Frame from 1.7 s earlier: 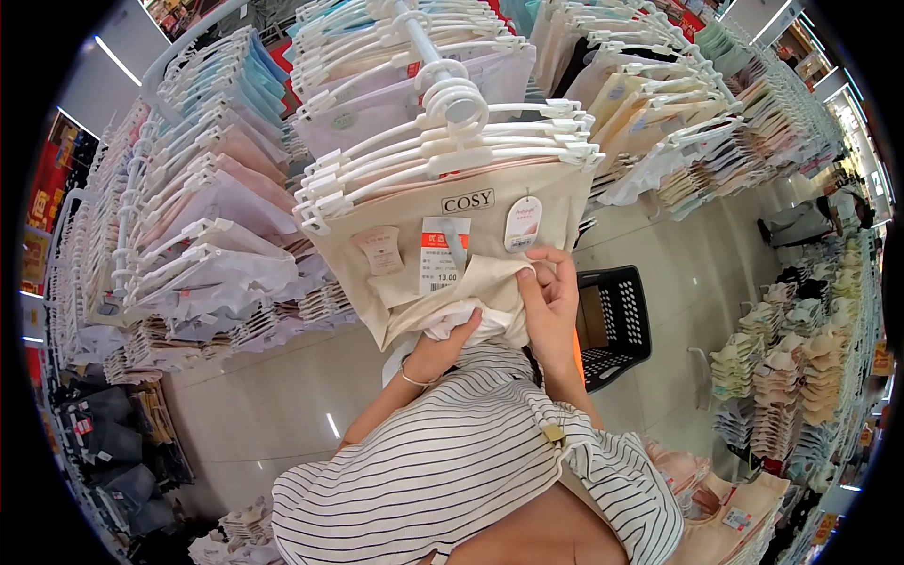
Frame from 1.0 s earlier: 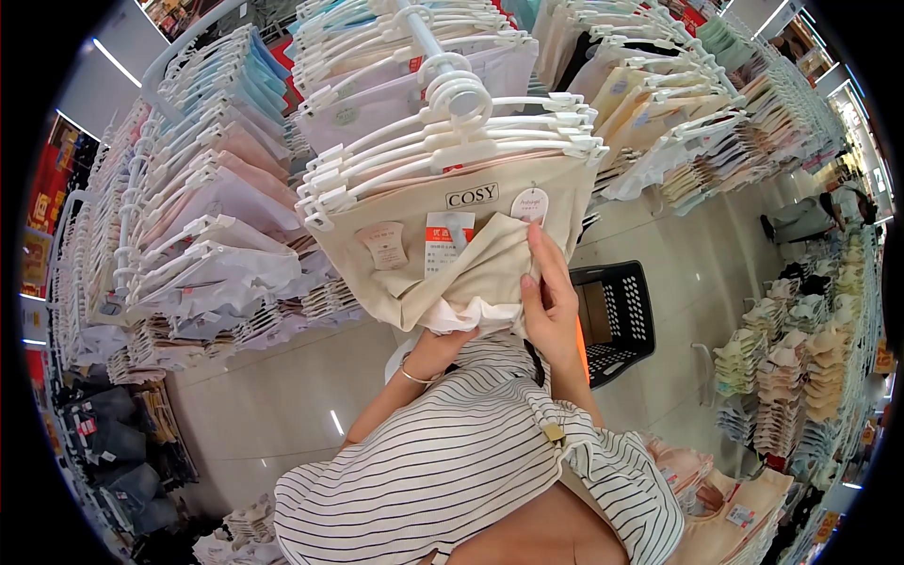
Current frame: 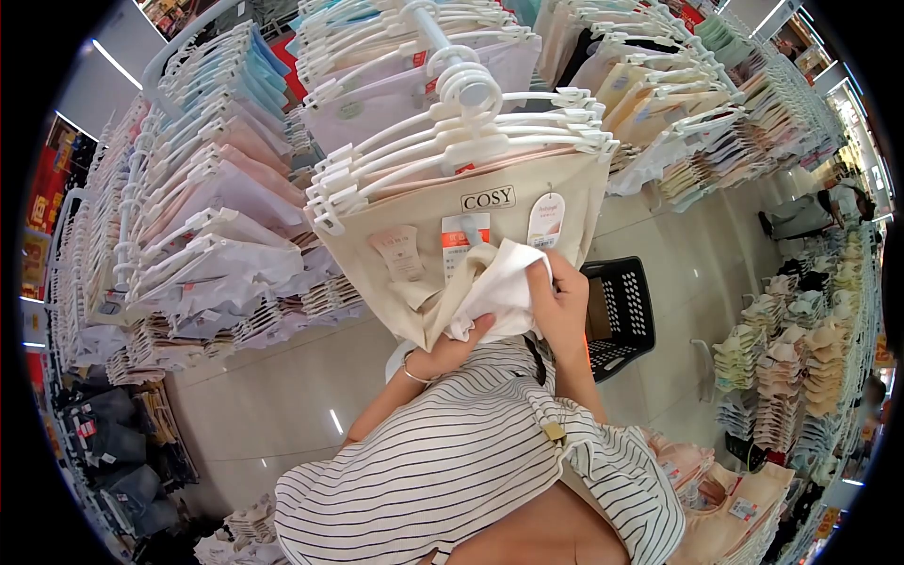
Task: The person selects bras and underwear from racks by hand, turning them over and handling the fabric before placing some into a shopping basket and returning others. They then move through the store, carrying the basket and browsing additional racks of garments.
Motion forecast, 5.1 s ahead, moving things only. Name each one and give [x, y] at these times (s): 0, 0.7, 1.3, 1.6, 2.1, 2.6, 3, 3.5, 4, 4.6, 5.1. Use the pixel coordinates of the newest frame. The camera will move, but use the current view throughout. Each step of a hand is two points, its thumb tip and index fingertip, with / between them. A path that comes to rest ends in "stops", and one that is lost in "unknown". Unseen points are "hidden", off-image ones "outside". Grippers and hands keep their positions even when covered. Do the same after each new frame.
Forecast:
left hand: [492, 319]/[481, 281] [488, 341]/[483, 299] [475, 330]/[475, 298] [480, 335]/[488, 316] [466, 348]/[475, 331] [473, 327]/[475, 296] [476, 322]/[480, 290] [463, 308]/[470, 296] [458, 305]/[476, 300] [464, 301]/[461, 286] [471, 288]/[473, 282]
right hand: [533, 258]/[524, 264] [526, 288]/[528, 249] [512, 315]/[501, 284] [519, 289]/[513, 268] [526, 285]/[515, 259] [516, 313]/[507, 286] [505, 326]/[500, 290] [509, 320]/[498, 310] [528, 286]/[510, 280] [506, 309]/[519, 269] [503, 278]/[490, 273]

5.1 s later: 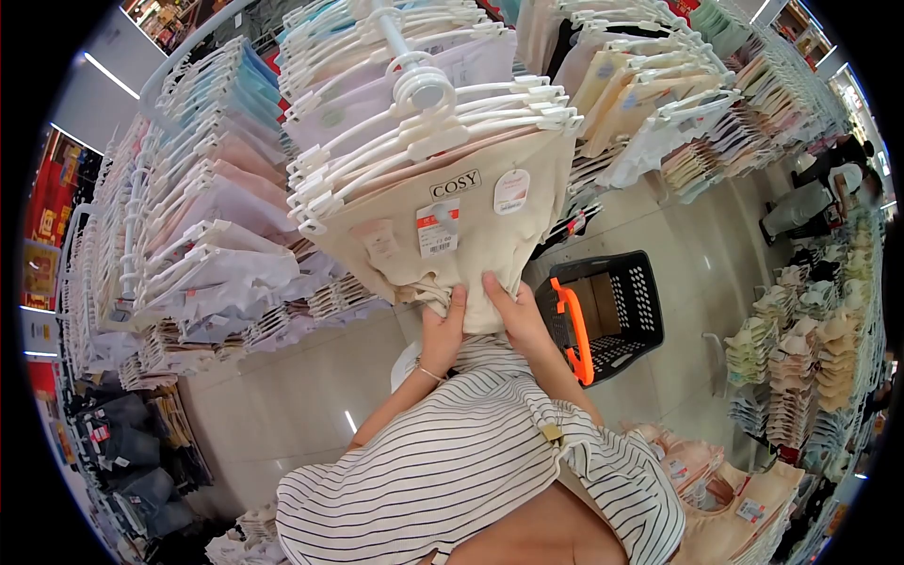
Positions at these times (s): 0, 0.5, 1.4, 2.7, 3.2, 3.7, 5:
beige COSY underwear on hanger: [444, 229] [449, 227] [421, 149] [411, 135] [405, 115] [411, 129] [439, 202]
bunch of pale pink underwear on hangers: [431, 134] [431, 134] [397, 86] [385, 74] [388, 60] [393, 75] [400, 123]
lilac underwear on hangers: [379, 93] [379, 93] [393, 69] [387, 68] [387, 53] [392, 64] [399, 97]
tan underwear on hangers: hidden hidden [380, 46] [374, 50] [375, 37] [383, 49] [388, 72]
cream underwear on hangers: hidden hidden [369, 24] [364, 33] [366, 22] [375, 37] [380, 52]
left hand: [458, 287]/[461, 281] [442, 275]/[432, 266] [349, 152]/[283, 133] [348, 127]/[280, 76] [331, 91]/[278, 57] [337, 124]/[325, 106] [346, 189]/[347, 174]
right hand: [488, 276]/[476, 272] [497, 280]/[498, 253] [477, 92]/[523, 45] [468, 87]/[464, 76] [470, 60]/[470, 42] [471, 80]/[466, 64] [518, 137]/[503, 127]

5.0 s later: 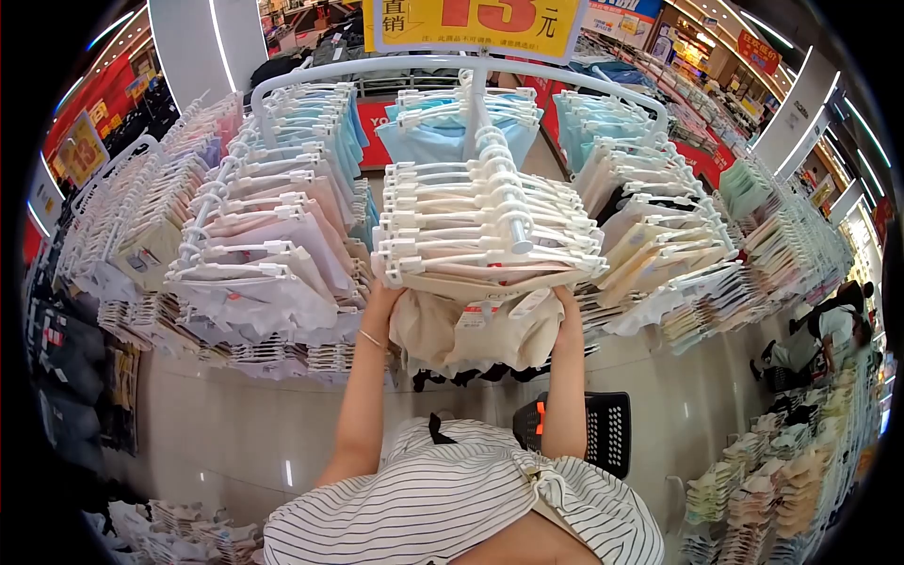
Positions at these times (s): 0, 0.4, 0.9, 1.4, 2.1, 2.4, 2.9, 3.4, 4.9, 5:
beige COSY underwear on hanger: [480, 315] [477, 320] [477, 333] [482, 340] [474, 319] [474, 327] [470, 337] [472, 337] [488, 321] [488, 322]
bunch of pale pink underwear on hangers: [492, 254] [489, 259] [490, 267] [489, 268] [489, 268] [489, 268] [489, 268] [489, 268] [508, 263] [508, 263]
lilac underwear on hangers: [487, 226] [485, 230] [487, 238] [487, 238] [487, 238] [487, 238] [487, 238] [487, 238] [505, 239] [505, 239]
tan underwear on hangers: [483, 199] [480, 202] [483, 208] [483, 208] [483, 208] [483, 208] [483, 208] [483, 208] [501, 212] [501, 213]
cream underwear on hangers: [479, 177] [476, 178] [479, 185] [479, 185] [479, 185] [479, 185] [479, 185] [479, 185] [498, 189] [498, 190]
left hand: [408, 276]/[411, 263] [389, 288]/[420, 275] [414, 320]/[446, 296] [438, 322]/[468, 299] [438, 339]/[466, 315] [440, 342]/[466, 319] [441, 351]/[464, 330] [452, 359]/[473, 342] [478, 278]/[471, 176] [478, 280]/[470, 176]
right hand: [557, 281]/[546, 268] [552, 298]/[534, 286] [553, 295]/[540, 286] [558, 308]/[580, 295] [457, 313]/[482, 267] [452, 328]/[473, 285] [466, 383]/[469, 346] [502, 356]/[502, 336] [506, 341]/[513, 328] [508, 340]/[516, 327]

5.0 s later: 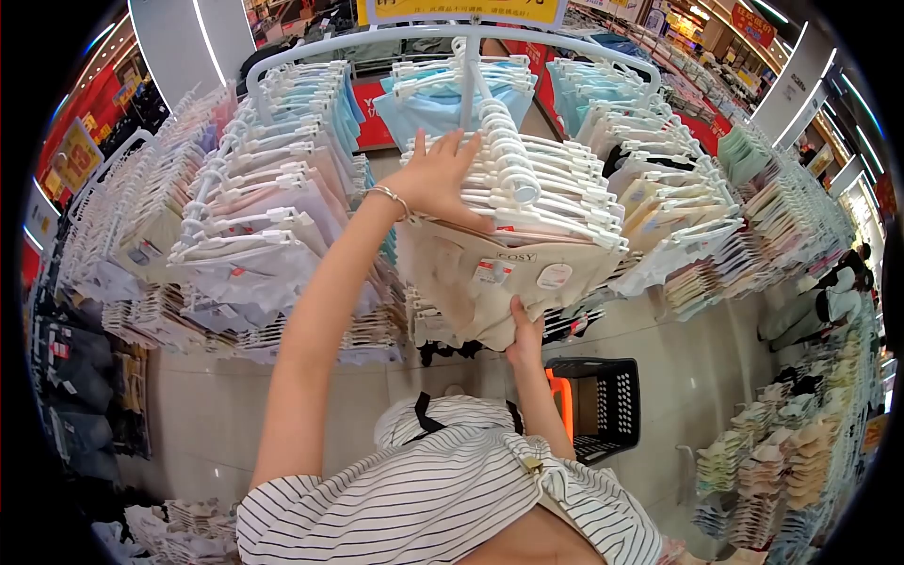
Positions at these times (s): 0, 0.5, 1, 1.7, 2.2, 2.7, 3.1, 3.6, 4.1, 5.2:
beige COSY underwear on hanger: [494, 280] [493, 277] [499, 279] [504, 251] [512, 261] [518, 250] [508, 245] stops
cream underwear on hangers: [497, 148] [495, 145] [496, 151] [484, 132] [492, 128] [495, 126] [495, 130] [490, 127] [475, 120] [474, 115]
left hand: [483, 233]/[469, 135] [474, 230]/[471, 138] [477, 227]/[474, 142] [474, 214]/[470, 132] [471, 210]/[477, 130] [491, 203]/[479, 125] [424, 137]/[434, 128] [434, 111]/[425, 97] [423, 79]/[410, 85] [409, 87]/[395, 87]
right hand: [515, 299]/[522, 287] [510, 295]/[517, 286] [516, 301]/[529, 288] [638, 183]/[628, 167] [600, 148]/[583, 141] [575, 144]/[565, 134] [568, 141]/[559, 133] [553, 117]/[541, 109] [526, 107]/[531, 108] [530, 113]/[539, 101]

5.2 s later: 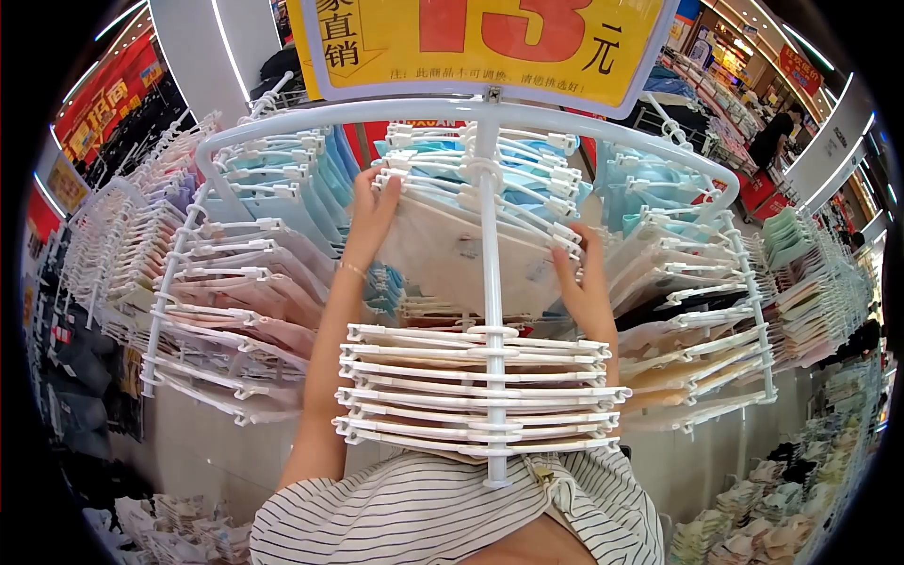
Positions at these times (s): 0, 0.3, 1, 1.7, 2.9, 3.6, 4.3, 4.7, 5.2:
lilac underwear on hangers: [483, 397] [483, 397] [483, 397] [483, 397] [483, 397] [475, 361] [476, 349] [470, 352] [467, 326]
tan underwear on hangers: [482, 357] [482, 357] [472, 342] [470, 286] [479, 267] stops
cream underwear on hangers: [477, 251] [478, 218] stops
left hand: [397, 180]/[383, 169] [345, 291]/[378, 276] [306, 357]/[386, 313] [322, 255]/[379, 239] [332, 244]/[348, 242] [375, 397]/[369, 299] [353, 342]/[360, 290] [320, 368]/[346, 324] [340, 291]/[359, 286]
right hand: [558, 251]/[576, 224] [634, 352]/[612, 312] [575, 356]/[567, 322] [563, 281]/[562, 266] [577, 290]/[599, 257] [620, 381]/[588, 345] [590, 367]/[577, 341] [579, 380]/[569, 348] [571, 327]/[574, 302]

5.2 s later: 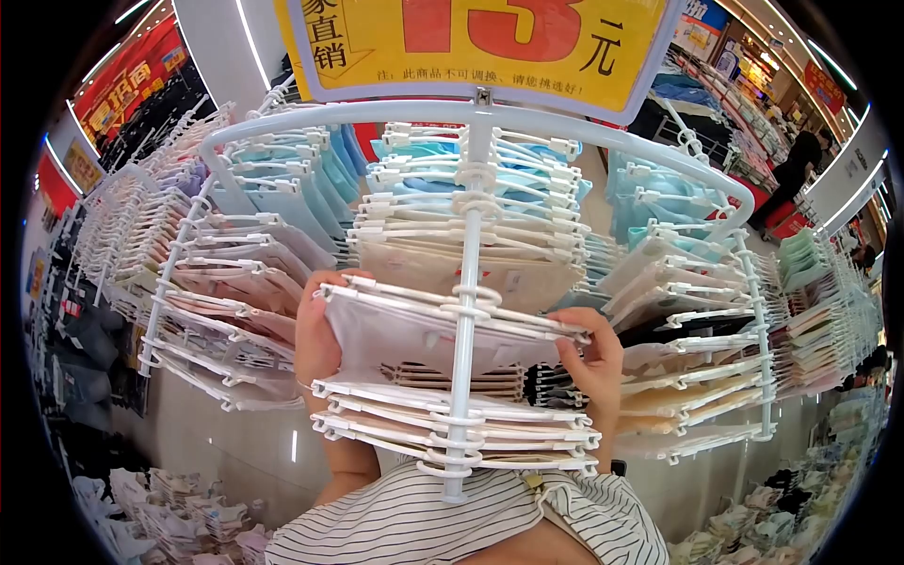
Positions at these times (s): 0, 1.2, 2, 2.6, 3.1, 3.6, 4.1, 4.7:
beige COSY underwear on hanger: [453, 466] [453, 466] [453, 466] [453, 466] [453, 466] [455, 461] [454, 449] [457, 368]
bunch of pale pink underwear on hangers: [455, 438] [455, 438] [454, 413] [455, 406] [451, 425] [456, 426] [457, 414] [461, 310]
lilac underwear on hangers: [452, 333] [469, 310] stops
left hand: [321, 291]/[342, 287] [289, 360]/[310, 314] [304, 368]/[357, 350] [313, 333]/[342, 317] [302, 413]/[325, 361] [337, 488]/[310, 359] [381, 442]/[348, 379] [384, 324]/[377, 311]
right hand: [558, 343]/[562, 318] [609, 415]/[598, 362] [591, 398]/[563, 377] [588, 385]/[562, 371] [580, 392]/[561, 377] [566, 481]/[579, 378] [530, 424]/[539, 397] [530, 344]/[529, 333]

